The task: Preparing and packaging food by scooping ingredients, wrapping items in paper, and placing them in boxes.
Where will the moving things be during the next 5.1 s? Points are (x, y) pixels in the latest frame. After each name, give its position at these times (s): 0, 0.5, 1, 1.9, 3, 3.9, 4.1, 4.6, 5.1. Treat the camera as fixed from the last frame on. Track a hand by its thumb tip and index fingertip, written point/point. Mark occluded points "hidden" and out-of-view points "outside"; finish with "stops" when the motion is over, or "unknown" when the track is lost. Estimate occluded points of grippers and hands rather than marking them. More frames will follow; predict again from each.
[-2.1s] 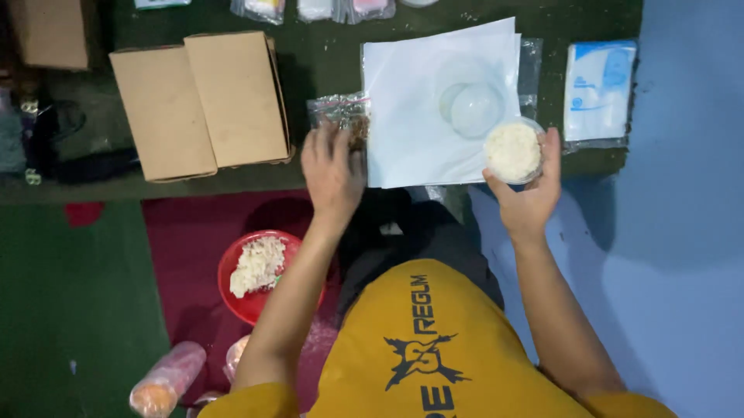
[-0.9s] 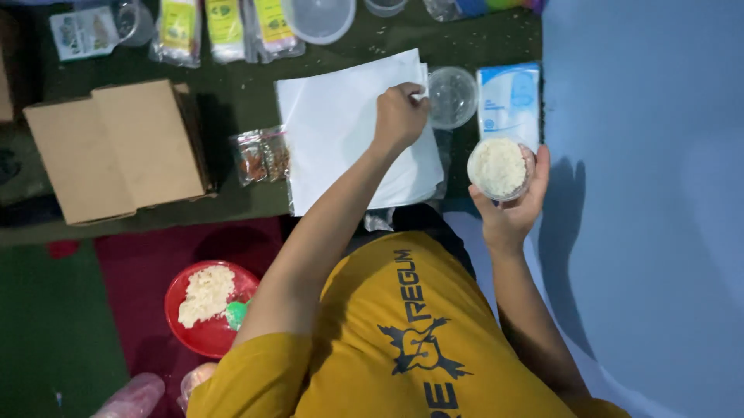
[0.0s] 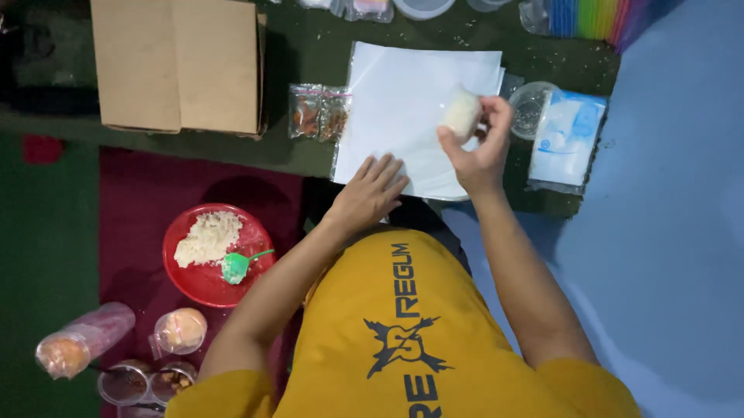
clear plastic cup (rice mold): (462, 114) (408, 124) (417, 123) (445, 121) (552, 91) stops
molded rice portion: (460, 115) (418, 123) (423, 112) stops
left hand: (402, 203)/(408, 179) (392, 206)/(402, 183) (394, 199)/(398, 175) (381, 202)/(383, 161) (385, 166)/(384, 165) (383, 111)/(380, 109) (395, 86)/(400, 66) (404, 54)/(402, 57) (393, 55)/(394, 55)
right hand: (439, 132)/(486, 100) (399, 142)/(449, 96) (404, 149)/(423, 110) (418, 144)/(469, 104) (495, 183)/(515, 177) (423, 141)/(422, 124) (425, 143)/(424, 122) stops

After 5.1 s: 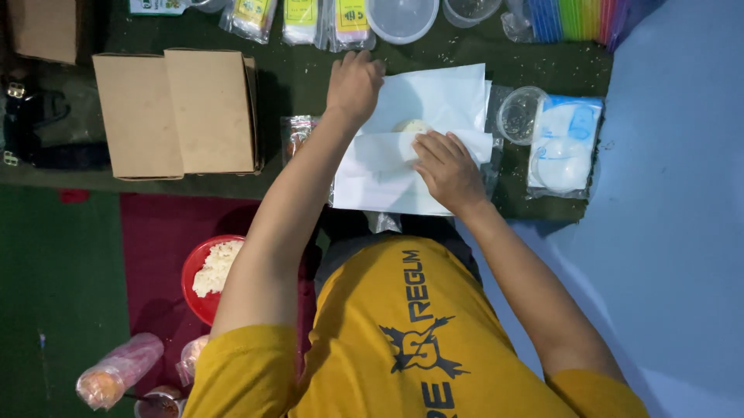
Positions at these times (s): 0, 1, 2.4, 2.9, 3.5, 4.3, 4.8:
white wrapping paper sheet: (403, 137) (407, 134) (409, 138) (430, 135) (444, 138) (431, 133) (434, 147)
left hand: (375, 77)/(377, 77) (361, 116)/(363, 113) (373, 112)/(372, 118) (424, 129)/(431, 119) (443, 120)/(444, 113) (430, 84)/(434, 82) (428, 160)/(435, 144)
right hand: (416, 165)/(413, 144) (429, 117)/(439, 110) (461, 118)/(461, 114) (441, 129)/(463, 122) (444, 125)/(464, 118) (481, 127)/(488, 114) (476, 167)/(483, 157)

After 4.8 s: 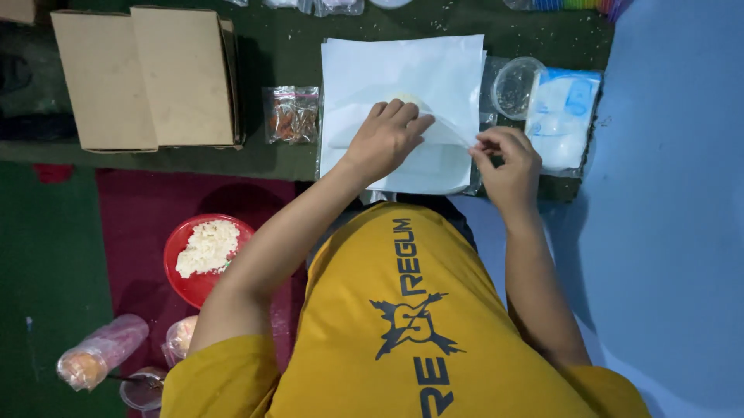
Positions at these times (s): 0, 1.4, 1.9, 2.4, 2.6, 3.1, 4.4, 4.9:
white wrapping paper sheet: (428, 124) (407, 121) (406, 117) (402, 118) (402, 115) (396, 117) (387, 118) (410, 113)
left hand: (421, 139)/(428, 121) (379, 117)/(381, 98) (369, 48)/(378, 41) (370, 66)/(367, 68) (371, 87)/(375, 89) (375, 103)/(376, 93) (360, 48)/(348, 39) (389, 113)/(377, 108)
right hand: (471, 146)/(478, 135) (426, 141)/(430, 123) (427, 149)/(425, 125) (428, 144)/(427, 123) (437, 107)/(439, 88) (422, 73)/(423, 86) (415, 110)/(415, 120) (446, 72)/(453, 72)

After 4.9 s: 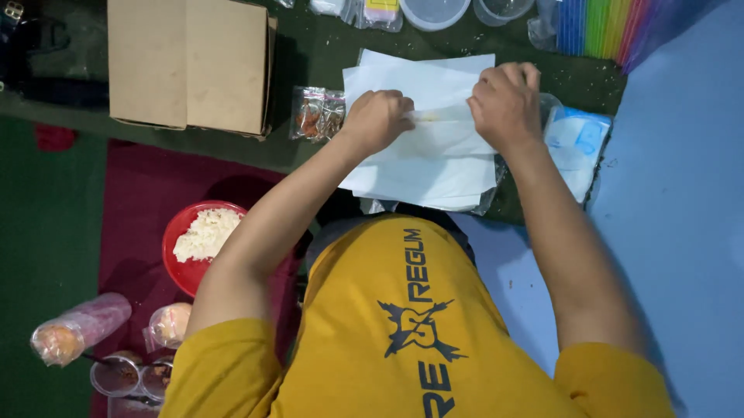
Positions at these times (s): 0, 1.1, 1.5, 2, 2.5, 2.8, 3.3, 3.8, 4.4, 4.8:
white wrapping paper sheet: (432, 128) (441, 126) (433, 136) (432, 131) (444, 132) (436, 123) (424, 115) (424, 124) (420, 136) (419, 140)
left hand: (412, 125)/(401, 120) (418, 131)/(418, 129) (421, 145)/(417, 147) (424, 130)/(431, 106) (431, 149)/(424, 120) (423, 144)/(415, 121) (429, 134)/(411, 105) (413, 60)/(408, 54) (399, 109)/(390, 98) (404, 74)/(404, 71)
right hand: (472, 94)/(480, 95) (462, 121)/(460, 117) (439, 156)/(435, 124) (442, 146)/(445, 146) (447, 157)/(467, 152) (449, 158)/(475, 147) (412, 151)/(431, 135) (414, 153)/(436, 145) (415, 163)/(424, 141) (419, 164)/(420, 132)

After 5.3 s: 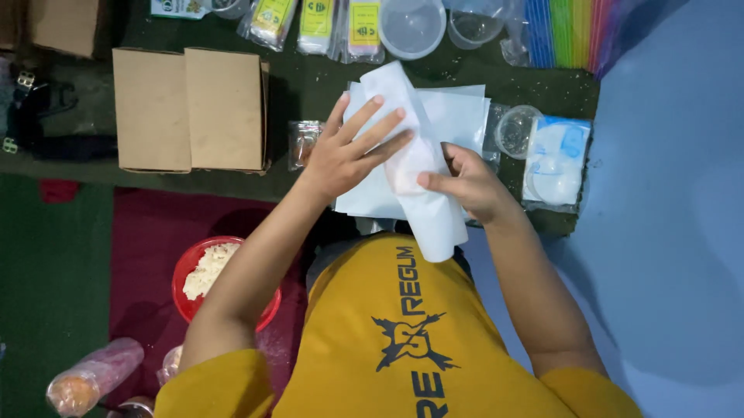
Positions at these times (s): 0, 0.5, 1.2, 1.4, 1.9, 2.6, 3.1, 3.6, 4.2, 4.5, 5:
white wrapping paper sheet: (415, 165) (415, 169) (412, 171) (411, 172) (413, 170) (404, 169) (400, 177) (390, 175) (350, 150) (279, 118) (227, 101)
brown cardboard food box: (64, 27) (64, 27) (64, 27) (64, 27) (64, 27) (64, 27) (64, 27) (64, 27) (64, 27) (64, 27) outside
left hand: (396, 136)/(412, 135) (410, 147)/(402, 122) (389, 152)/(393, 138) (412, 179)/(391, 131) (420, 206)/(390, 132) (392, 156)/(375, 152) (399, 177)/(393, 164) (280, 144)/(211, 110) (261, 138)/(199, 114) (88, 71)/(50, 62) (99, 11)/outside
right hand: (413, 181)/(418, 161) (413, 168)/(425, 156) (407, 163)/(421, 154) (424, 156)/(429, 151) (424, 144)/(434, 137) (412, 174)/(417, 166) (400, 191)/(410, 164) (399, 179)/(403, 174) (361, 149)/(364, 142) (293, 115)/(296, 108) (233, 99)/(241, 88)

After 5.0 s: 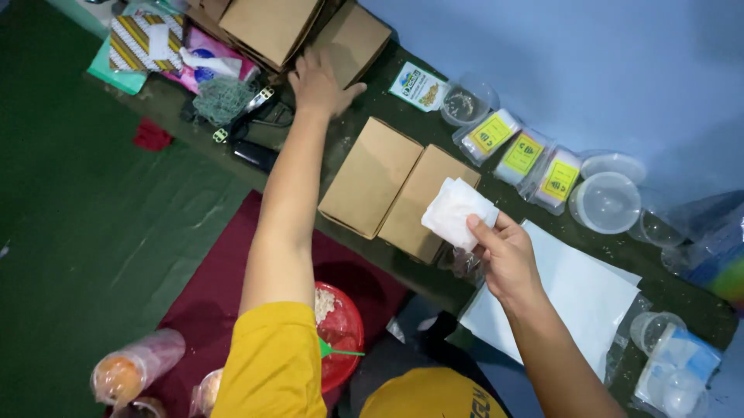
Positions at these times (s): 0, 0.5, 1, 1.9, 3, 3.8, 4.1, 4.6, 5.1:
white wrapping paper sheet: (458, 214) (467, 213) (606, 300) (602, 313) (559, 292) hidden hidden hidden (599, 351)
brown cardboard food box: (350, 44) (354, 52) (505, 173) (560, 280) (551, 297) (585, 311) (581, 311) (599, 321) (591, 322)
small clear condiment sachets: (463, 262) (463, 262) (463, 262) (463, 262) (463, 262) (463, 262) (463, 262) (466, 254) (530, 350)
left hand: (365, 83)/(322, 48) (364, 99)/(323, 49) (506, 230)/(476, 163) (557, 330)/(538, 274) (481, 294)/(495, 264) (552, 370)/(558, 343) (475, 262)/(494, 244) (464, 240)/(466, 237) (534, 361)/(534, 351)
right hand: (472, 220)/(471, 207) (479, 220)/(478, 208) (624, 310)/(619, 292) (612, 309)/(598, 309) (564, 283)/(560, 289) (606, 333)/(591, 320) (581, 338)/(593, 320) (557, 345)/(589, 322) (532, 388)/(568, 319)

